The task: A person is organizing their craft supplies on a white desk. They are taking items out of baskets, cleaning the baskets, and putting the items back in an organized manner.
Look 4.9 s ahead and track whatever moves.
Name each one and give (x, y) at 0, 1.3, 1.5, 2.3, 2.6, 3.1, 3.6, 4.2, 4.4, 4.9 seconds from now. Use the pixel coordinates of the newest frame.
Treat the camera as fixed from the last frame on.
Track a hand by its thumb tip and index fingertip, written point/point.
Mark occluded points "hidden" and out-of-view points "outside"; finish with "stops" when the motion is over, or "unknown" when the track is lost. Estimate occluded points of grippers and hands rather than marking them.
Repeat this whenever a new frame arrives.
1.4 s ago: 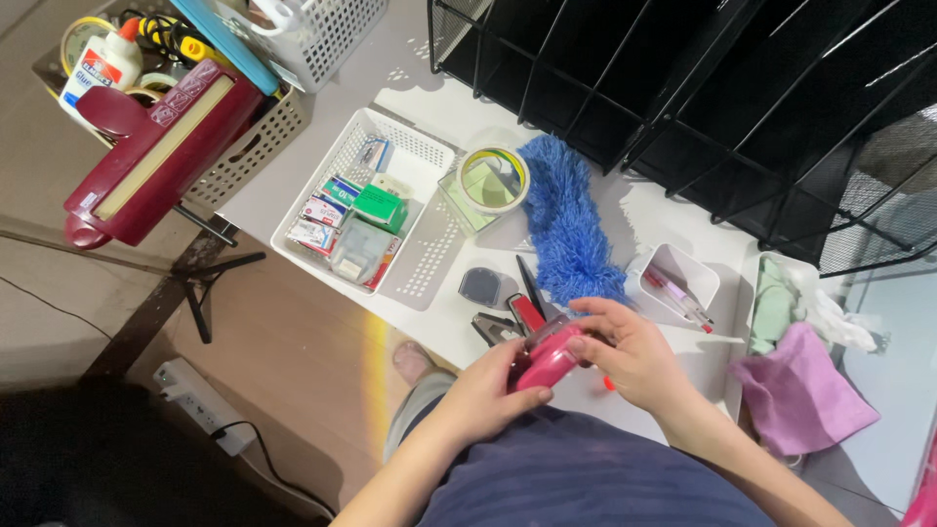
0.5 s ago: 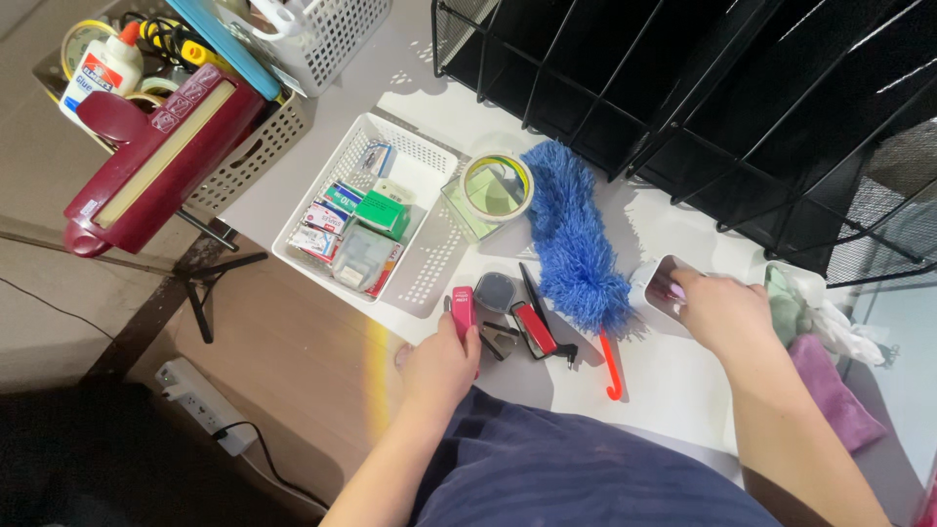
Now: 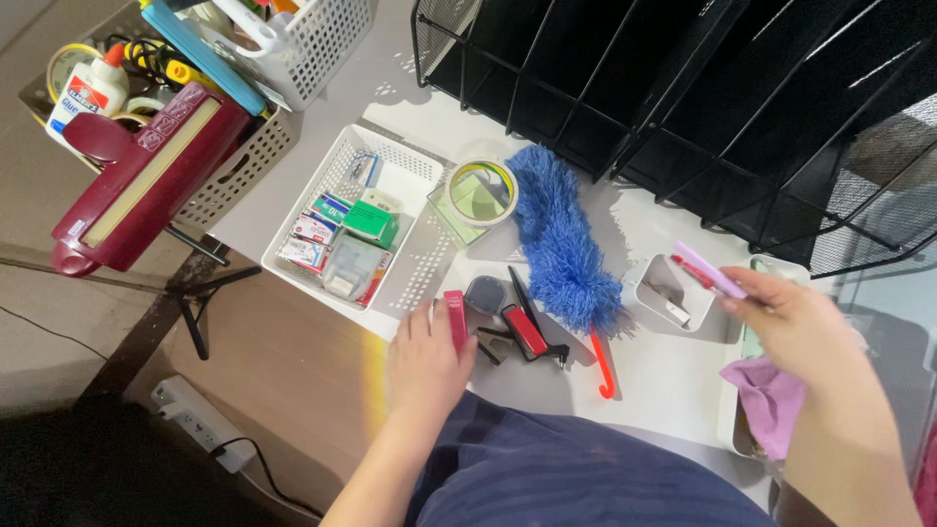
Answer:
small white plastic cup with hooks: (672, 294) (651, 294) (606, 301) (448, 349) (399, 357) (416, 366) (436, 361) (437, 370) (413, 373) (379, 365)
bunch of purple and red pens: (706, 272) (434, 294) stops
flat white plastic stick: (666, 306) (666, 306) (606, 304) (471, 335) (546, 284) hidden hidden hidden hidden hidden
wooden keychain tag: hidden hidden hidden (446, 344) (412, 345) (424, 352) (423, 356) (423, 361) (423, 363) hidden
left hand: (474, 349)/(442, 309) (430, 333)/(408, 302) (449, 336)/(427, 295) (467, 363)/(414, 322) (442, 396)/(363, 351) (453, 389)/(376, 357) (471, 386)/(407, 347) (477, 392)/(428, 348) (457, 395)/(382, 354) (429, 394)/(356, 364)
right hand: (733, 311)/(723, 286) (657, 340)/(659, 327) (634, 346)/(622, 334) (514, 386)/(514, 371) (571, 319)/(567, 322) (561, 338)/(552, 320) (439, 389)/(427, 376) (450, 399)/(425, 393) (455, 383)/(438, 366) (397, 380)/(402, 382)

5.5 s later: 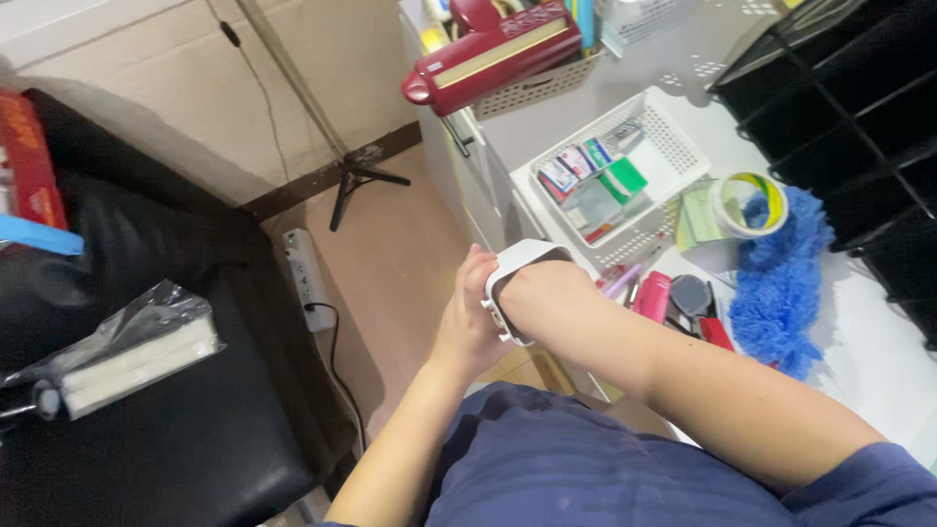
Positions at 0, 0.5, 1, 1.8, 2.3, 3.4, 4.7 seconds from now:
small white plastic cup with hooks: (527, 283) (524, 291) (592, 305) (589, 322) (601, 337) (603, 330) (597, 322)
wooden keychain tag: hidden hidden (608, 301) (706, 296) (699, 280) (672, 265) (672, 265)
bunch of keys, screw and clips: hidden hidden (566, 311) (576, 327) (583, 342) (589, 335) hidden
left hand: (536, 328)/(498, 272) (533, 338)/(499, 277) (604, 347)/(557, 289) (599, 360)/(552, 306) (612, 385)/(564, 318) (615, 375)/(577, 311) (586, 362)/(576, 312)
right hand: (513, 300)/(516, 309) (517, 310)/(521, 316) (639, 307)/(628, 270) (727, 313)/(714, 279) (717, 298)/(718, 285) (628, 363)/(614, 359) (595, 359)/(596, 346)

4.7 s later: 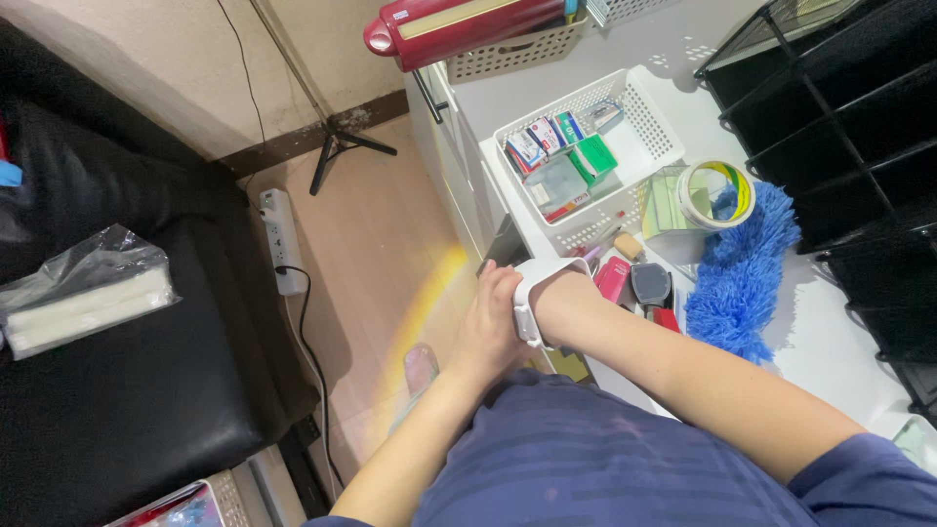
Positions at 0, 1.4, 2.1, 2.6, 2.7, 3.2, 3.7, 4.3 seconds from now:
small white plastic cup with hooks: (545, 297) (556, 314) (562, 317) (559, 317) (557, 317) (548, 315) (540, 324) (486, 336)
bunch of keys, screw and clips: hidden hidden hidden hidden hidden (568, 307) (578, 298) (522, 309)
left hand: (531, 338)/(522, 284) (563, 359)/(535, 293) (558, 366)/(547, 302) (553, 368)/(540, 303) (547, 368)/(540, 300) (540, 359)/(514, 294) (536, 372)/(506, 303) (495, 383)/(444, 328)
right hand: (545, 337)/(549, 324) (560, 340)/(536, 333) (563, 344)/(566, 339) (563, 338)/(555, 329) (553, 340)/(543, 330) (579, 325)/(570, 303) (585, 302)/(581, 290) (531, 302)/(524, 296)

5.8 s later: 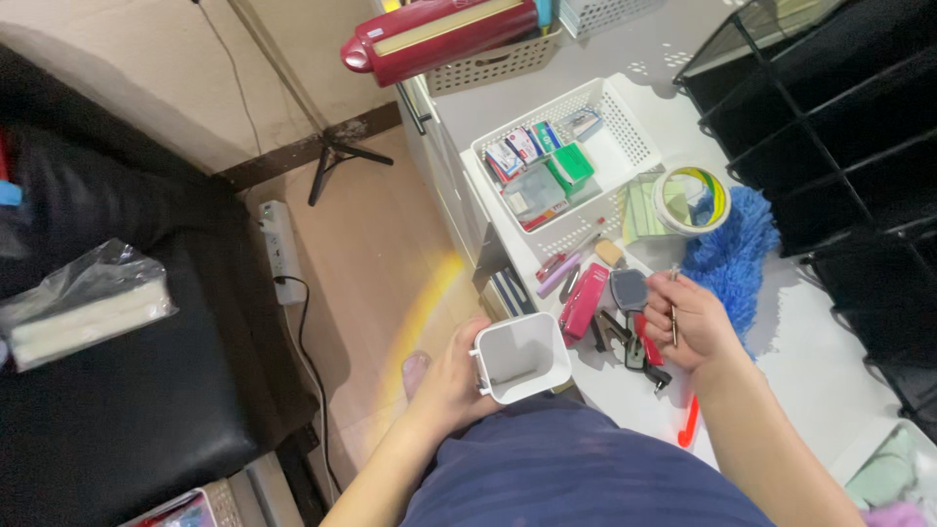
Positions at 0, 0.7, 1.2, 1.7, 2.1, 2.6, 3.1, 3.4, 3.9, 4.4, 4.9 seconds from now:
small white plastic cup with hooks: (521, 357) (428, 357) (263, 331) (165, 372) (130, 339) (110, 284) (66, 317) (7, 325) outside (29, 229) (21, 216)
wooden keychain tag: (609, 253) (611, 245) (487, 221) (339, 193) (198, 167) (115, 130) hidden hidden hidden hidden hidden
bunch of keys, screw and clips: (674, 310) hidden hidden hidden (222, 186) (124, 131) hidden hidden hidden hidden outside
thin metal pin: (515, 376) (436, 380) hidden hidden hidden hidden hidden hidden hidden hidden hidden
left hand: (513, 406)/(489, 334) (446, 409)/(394, 356) (288, 379)/(240, 338) (201, 402)/(145, 382) (168, 356)/(117, 354) (152, 277)/(98, 310) (112, 302)/(58, 341) (55, 316)/outside (45, 279)/outside (69, 219)/(23, 249) (65, 205)/(19, 233)
right hand: (656, 285)/(659, 294) (614, 255)/(631, 259) (617, 243)/(637, 230) unknown

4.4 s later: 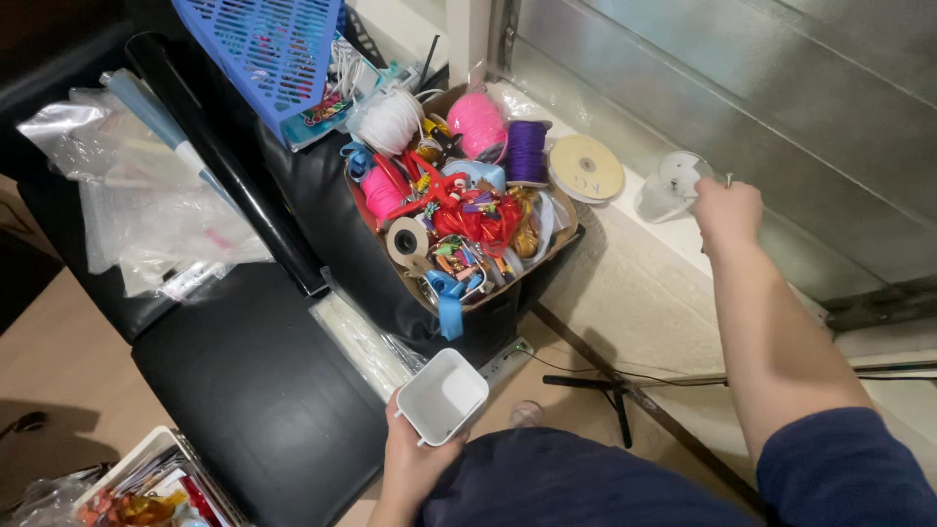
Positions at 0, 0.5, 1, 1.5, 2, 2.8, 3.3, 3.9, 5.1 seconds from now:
small white plastic cup with hooks: (442, 397) (452, 395) (459, 401) (498, 397) (492, 468) (447, 522) (483, 432) (491, 423) (508, 402)
bunch of keys, screw and clips: hidden (708, 119) (695, 152) (681, 186) stops
thin metal pin: hidden hidden hidden (519, 401) (498, 461) hidden hidden (699, 158) hidden
small round metal piece: hidden hidden hidden (499, 422) (468, 468) (466, 463) (464, 460) (485, 452) hidden
left hand: (466, 442)/(421, 393) (479, 438)/(435, 396) (485, 449)/(438, 402) (526, 446)/(454, 385) (481, 497)/(457, 430) outside/(431, 496) (479, 486)/(451, 408) (506, 474)/(453, 405) (507, 443)/(480, 398)
right hand: (708, 193)/(710, 210) (696, 122)/(701, 125) (670, 159)/(676, 158) (724, 247)/(719, 241) (635, 435)/(634, 427) outside/(446, 522) (521, 450)/(523, 447) (683, 168)/(702, 153) (502, 501)/(494, 457)

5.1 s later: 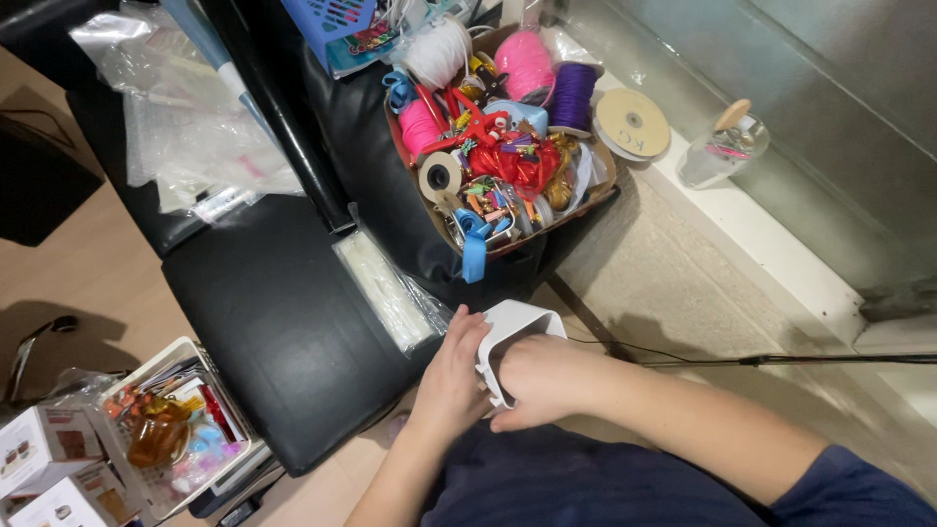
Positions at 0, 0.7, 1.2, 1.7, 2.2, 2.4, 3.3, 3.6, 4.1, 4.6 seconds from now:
small white plastic cup with hooks: (515, 344) (503, 344) (482, 374) (491, 418) outside outside outside outside outside outside
left hand: (510, 384)/(489, 335) (504, 387)/(473, 331) (488, 422)/(440, 357) (471, 462)/(461, 376) outside/(473, 493) outside outside outside outside outside
right hand: (498, 435)/(495, 396) (531, 429)/(524, 362) (779, 98)/(751, 117) (574, 426)/(569, 393) outside outside outside outside outside outside

